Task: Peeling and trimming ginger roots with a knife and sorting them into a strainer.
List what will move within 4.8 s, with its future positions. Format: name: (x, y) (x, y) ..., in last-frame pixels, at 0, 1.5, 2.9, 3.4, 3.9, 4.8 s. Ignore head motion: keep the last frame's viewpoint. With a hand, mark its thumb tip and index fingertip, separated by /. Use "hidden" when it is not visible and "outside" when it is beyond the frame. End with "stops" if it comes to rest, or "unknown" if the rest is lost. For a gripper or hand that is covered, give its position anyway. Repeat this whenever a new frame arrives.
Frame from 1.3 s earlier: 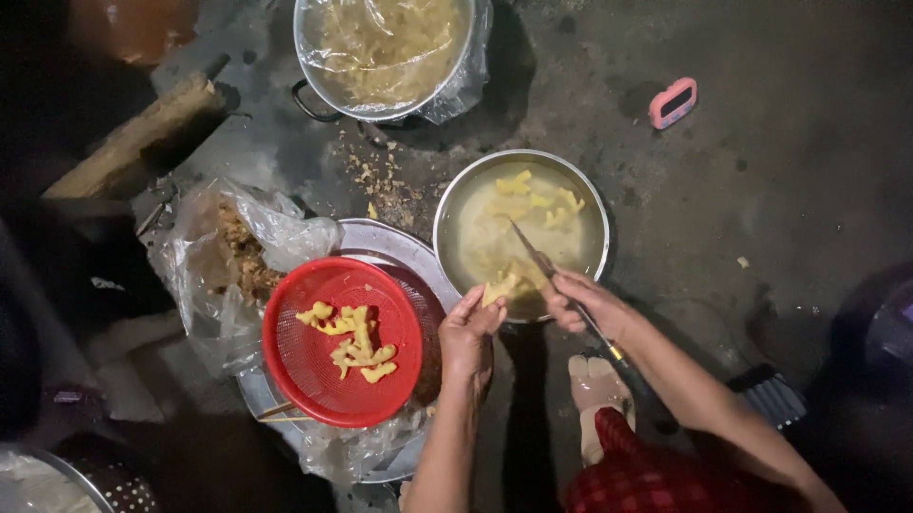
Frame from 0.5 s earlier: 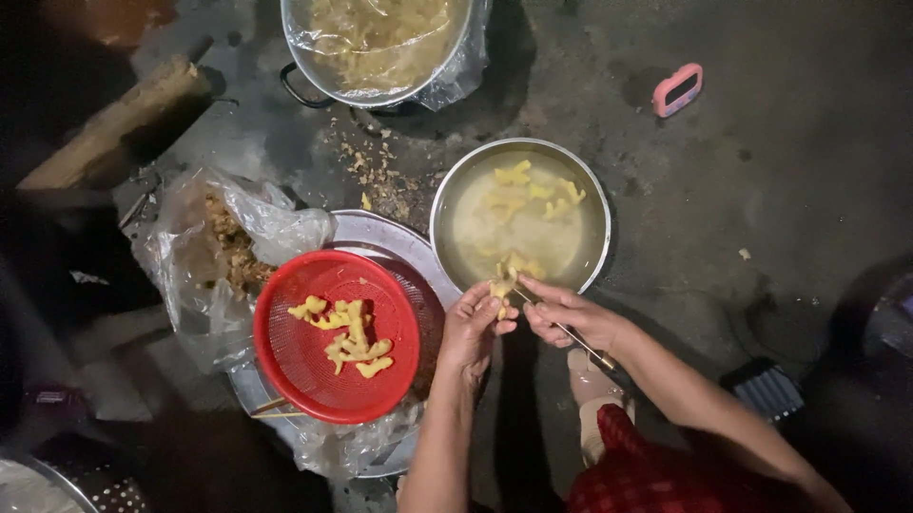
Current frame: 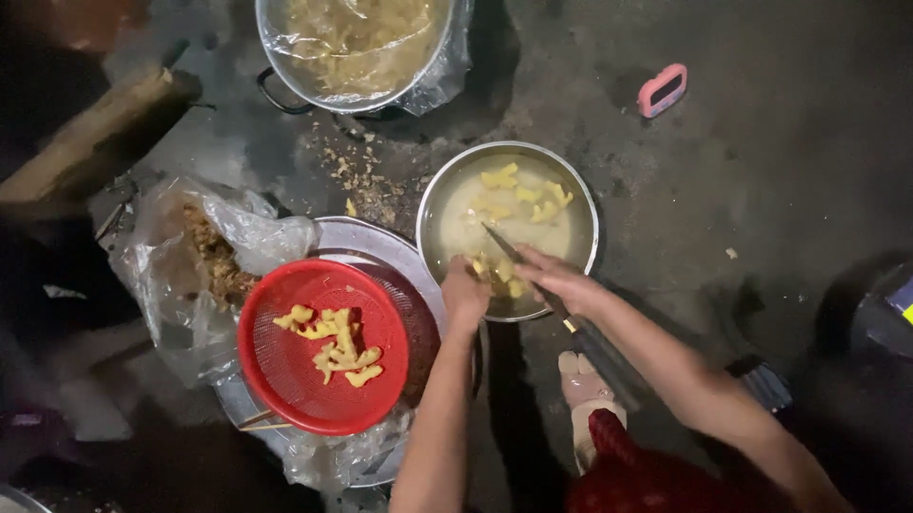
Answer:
kitchen knife with dark handle: (545, 295) (569, 291) (577, 287) (573, 292) (578, 292) (562, 322)
small peeled ginger piece: (478, 266) (485, 290) (371, 325) stops
left hand: (490, 282)/(474, 269) (483, 305)/(472, 289) (481, 284)/(479, 285) (495, 292)/(490, 295) (498, 291)/(493, 286) (515, 282)/(494, 252)
right hand: (512, 263)/(515, 245) (550, 268)/(538, 262) (562, 258)/(550, 241) (558, 265)/(549, 246) (562, 265)/(554, 247) (538, 300)/(527, 274)

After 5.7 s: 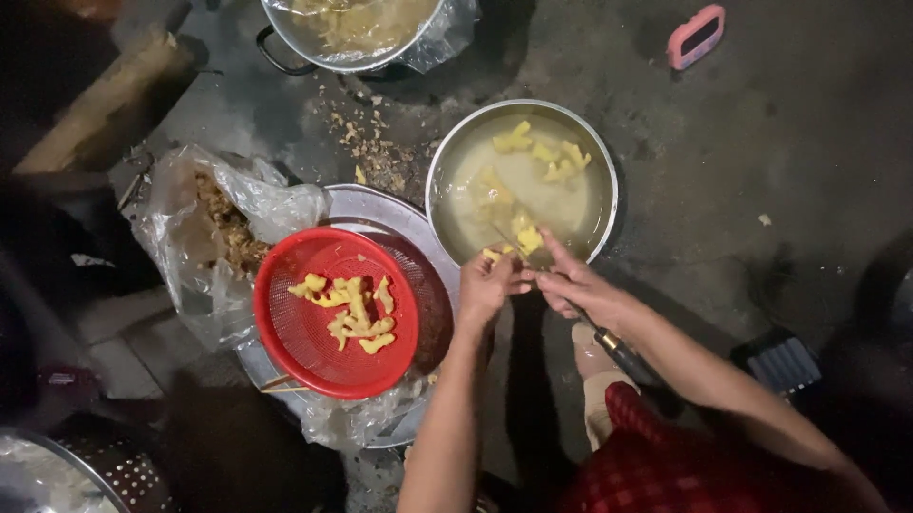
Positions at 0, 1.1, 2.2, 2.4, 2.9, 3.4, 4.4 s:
kitchen knife with dark handle: (565, 299) (588, 278) (557, 314) (556, 315) (589, 270) (560, 311) (561, 313)
branched peeled ginger piece: (516, 242) (501, 273) (518, 277) (516, 278) (507, 269) (498, 269) (508, 266)
left hand: (509, 253)/(512, 248) (492, 283)/(498, 273) (517, 282)/(512, 268) (506, 276)/(504, 267) (507, 280)/(497, 251) (508, 280)/(494, 260) (513, 279)/(489, 265)
right hand: (544, 276)/(543, 234) (565, 252)/(553, 258) (532, 299)/(530, 239) (521, 304)/(526, 241) (580, 247)/(575, 280) (540, 291)/(513, 254) (536, 298)/(525, 242)

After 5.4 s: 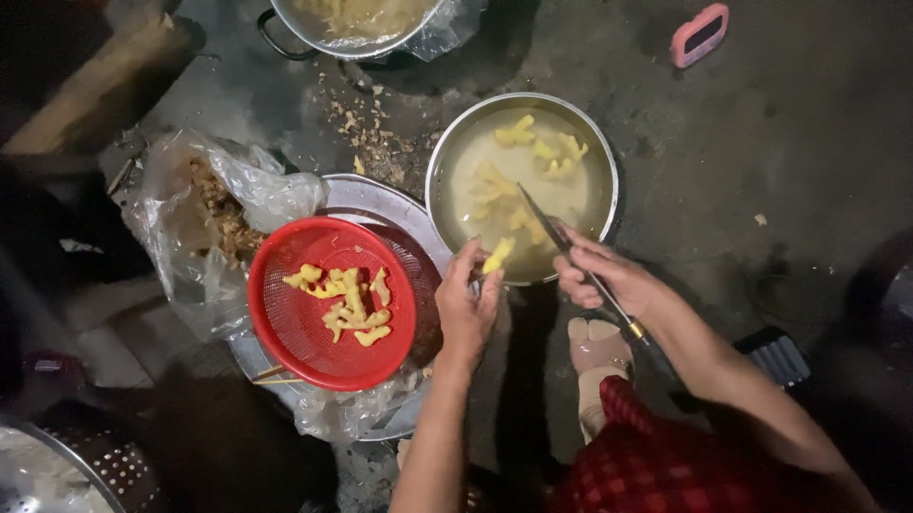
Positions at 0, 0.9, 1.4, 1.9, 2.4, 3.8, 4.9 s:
kitchen knife with dark handle: (589, 274) (570, 317) (572, 314) (591, 286) (570, 306) (551, 311) (562, 320)
branched peeled ginger piece: (498, 256) (494, 286) (498, 281) (501, 288) (489, 258) (492, 273) (496, 276)
left hand: (496, 270)/(479, 243) (481, 272)/(493, 267) (479, 266)/(505, 265) (499, 282)/(519, 274) (490, 265)/(466, 258) (482, 265)/(495, 264) (506, 292)/(504, 287)
right hand: (571, 246)/(541, 227) (541, 306)/(504, 260) (542, 298)/(512, 252) (565, 265)/(539, 232) (548, 280)/(533, 234) (528, 317)/(508, 253) (539, 309)/(509, 264)

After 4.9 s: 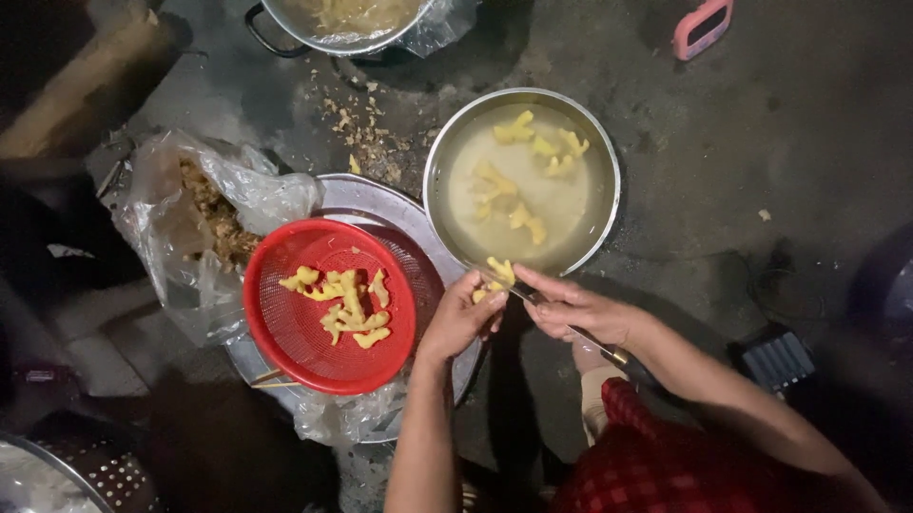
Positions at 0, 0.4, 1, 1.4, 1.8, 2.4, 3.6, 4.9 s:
kitchen knife with dark handle: (564, 322) (618, 276) (570, 323) (579, 298) (567, 297) (563, 300) (599, 296) (601, 306)
branched peeled ginger piece: (495, 278) (504, 294) (497, 304) (494, 298) (500, 271) (509, 268) (490, 281) (503, 274)
left hand: (506, 295)/(504, 289) (510, 310)/(505, 307) (485, 305)/(502, 295) (478, 299)/(500, 295) (505, 280)/(500, 251) (514, 271)/(514, 259) (484, 269)/(499, 257) (503, 284)/(511, 267)
right hand: (540, 311)/(509, 266) (589, 253)/(566, 212) (547, 298)/(535, 309) (564, 275)/(548, 295) (550, 266)/(553, 303) (548, 277)/(511, 250) (557, 273)/(534, 234) (561, 294)/(548, 229)

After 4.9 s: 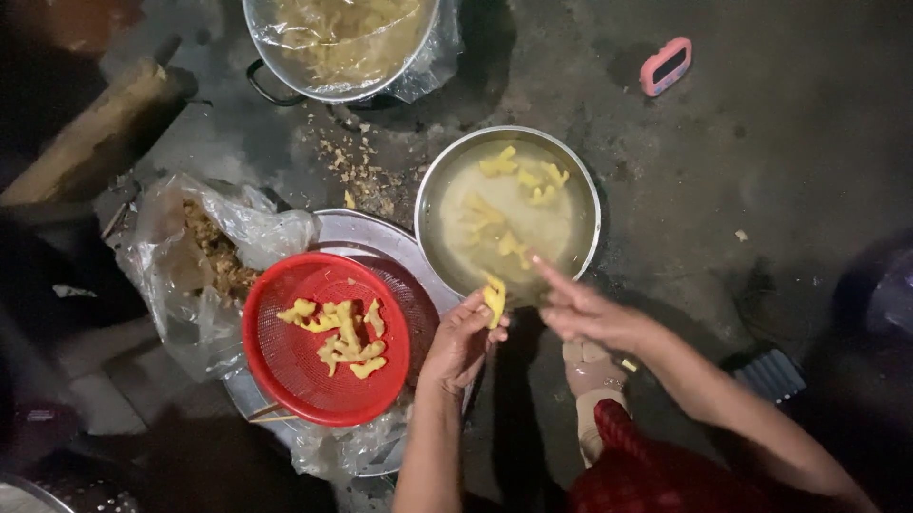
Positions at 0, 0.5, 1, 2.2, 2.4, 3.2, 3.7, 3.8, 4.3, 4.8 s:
kitchen knife with dark handle: (588, 328) (583, 300) (565, 341) (567, 341) (562, 343) (510, 309) (525, 319) stops
branched peeled ginger piece: (494, 299) (490, 307) (494, 290) (492, 297) (496, 301) (476, 279) stops
left hand: (494, 309)/(501, 292) (490, 330)/(498, 305) (502, 303)/(513, 287) (484, 297)/(494, 289) (489, 301)/(496, 293) (493, 286)/(483, 276) (478, 292)/(466, 272) (479, 294)/(465, 272) (480, 292)/(467, 278) (484, 291)/(477, 275)
right hand: (548, 317)/(535, 255) (557, 271)/(527, 257) (526, 321)/(516, 276) (531, 319)/(518, 272) (524, 326)/(514, 282) (537, 346)/(543, 284) outside outside outside outside

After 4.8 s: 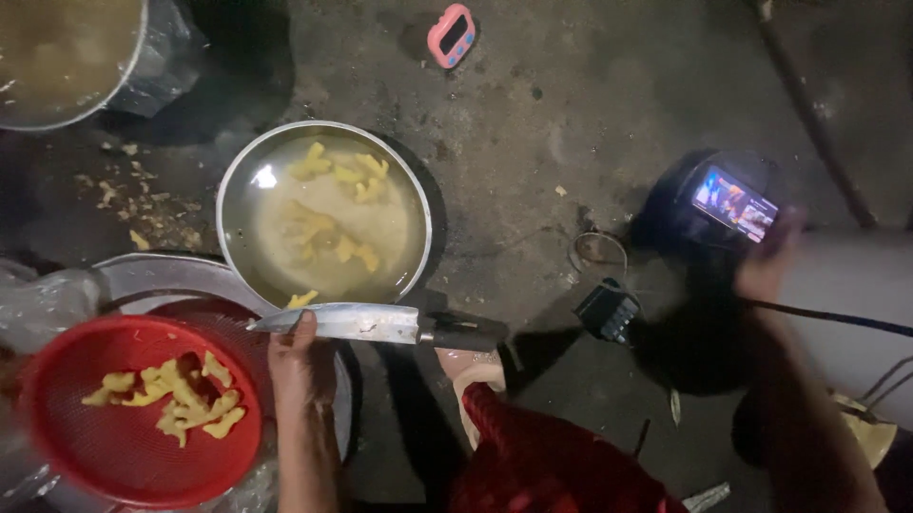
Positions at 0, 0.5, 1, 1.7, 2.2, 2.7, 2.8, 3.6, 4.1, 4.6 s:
kitchen knife with dark handle: (375, 325) (365, 304) (372, 306) (360, 292) (416, 281) (428, 270) (422, 270) (422, 270) (418, 274) (415, 273)
branched peeled ginger piece: (301, 299) (317, 296) (297, 311) (277, 286) (264, 269) hidden hidden hidden (192, 308) hidden
red plastic strainer: (143, 412) (143, 412) (143, 412) (143, 412) (143, 412) (143, 412) (143, 412) (182, 396) (164, 416) (123, 434)
left hand: (318, 313)/(311, 294) (334, 300)/(317, 292) (328, 296)/(326, 290) (369, 274)/(362, 287) (282, 258)/(293, 254) (345, 253)/(331, 252) (291, 282)/(280, 282) (270, 279)/(243, 262) (263, 298)/(254, 292) (183, 387)/(157, 380)
right hand: (756, 237)/(781, 226) (399, 338)/(385, 267) (373, 337)/(359, 277) (373, 335)/(364, 266) (405, 317)/(405, 246) (415, 293)/(425, 228) (411, 298)/(422, 230) (410, 303)/(421, 236) (408, 302)/(412, 238) (404, 305)/(411, 237)

